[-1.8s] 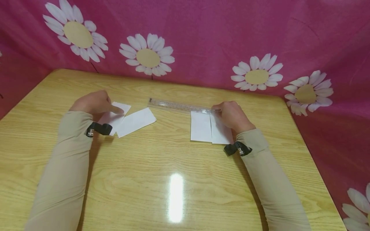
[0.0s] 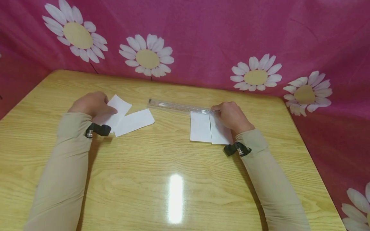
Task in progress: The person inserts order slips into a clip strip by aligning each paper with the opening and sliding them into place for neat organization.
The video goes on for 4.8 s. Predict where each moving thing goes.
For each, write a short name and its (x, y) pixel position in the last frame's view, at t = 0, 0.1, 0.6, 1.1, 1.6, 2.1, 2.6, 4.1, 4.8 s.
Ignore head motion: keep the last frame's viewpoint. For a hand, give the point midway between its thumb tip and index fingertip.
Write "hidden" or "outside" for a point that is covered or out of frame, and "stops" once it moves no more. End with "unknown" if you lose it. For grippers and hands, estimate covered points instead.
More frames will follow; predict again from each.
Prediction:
white paper order slip: (113, 114) (113, 113) (116, 105) (116, 97) (119, 94) (128, 99) (134, 101) (135, 108) (136, 108)
left hand: (117, 111) (118, 111) (123, 99) (120, 90) (123, 89) (131, 95) (135, 97) (137, 104) (137, 105)

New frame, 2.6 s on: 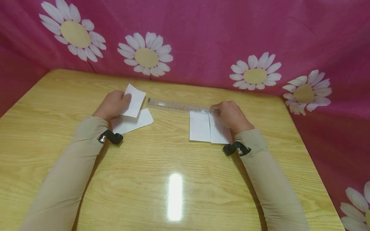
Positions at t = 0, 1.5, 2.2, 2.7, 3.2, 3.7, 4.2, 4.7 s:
white paper order slip: (132, 101) (134, 107) (134, 108) (134, 108) (134, 108) (137, 109) (142, 111) (145, 112)
left hand: (134, 97) (135, 104) (136, 104) (136, 104) (137, 105) (139, 107) (144, 109) (146, 109)

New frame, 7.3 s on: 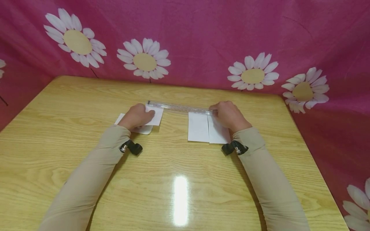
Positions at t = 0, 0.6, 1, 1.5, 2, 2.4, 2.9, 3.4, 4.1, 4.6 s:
white paper order slip: (153, 115) (156, 115) (158, 115) (160, 115) (161, 116) (162, 116) (164, 116) (166, 116) (168, 117) (169, 117)
left hand: (154, 116) (157, 116) (158, 116) (161, 115) (162, 114) (164, 115) (165, 116) (167, 115) (169, 117) (171, 117)

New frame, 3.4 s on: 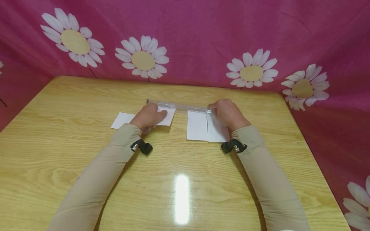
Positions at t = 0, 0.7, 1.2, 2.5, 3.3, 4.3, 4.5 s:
white paper order slip: (165, 116) (167, 116) (168, 116) (172, 118) (176, 117) stops
left hand: (166, 114) (168, 116) (169, 116) (173, 118) (177, 118) (178, 119) (179, 119)

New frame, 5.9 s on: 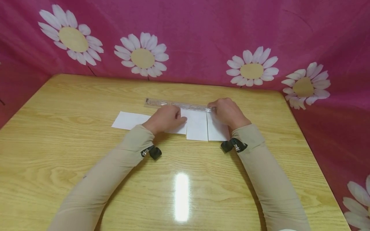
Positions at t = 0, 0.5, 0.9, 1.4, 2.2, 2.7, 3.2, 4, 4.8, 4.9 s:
left hand: (184, 120) (170, 117) (158, 113) (154, 107) (148, 104) (143, 109) (143, 119) (140, 121) (140, 113) (140, 112)

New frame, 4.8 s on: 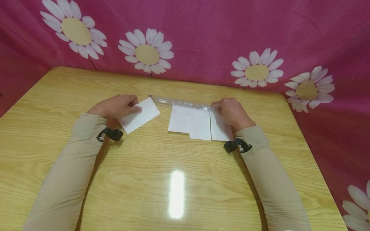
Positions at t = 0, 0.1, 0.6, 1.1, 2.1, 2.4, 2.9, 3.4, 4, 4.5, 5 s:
white paper order slip: (139, 115) (139, 114) (137, 112) (136, 107) (133, 102) (133, 103) (133, 103) (135, 106) (139, 107) (142, 109) (144, 109)
left hand: (143, 110) (143, 109) (141, 106) (139, 102) (133, 99) (133, 99) (134, 99) (137, 100) (141, 103) (143, 107) (146, 108)

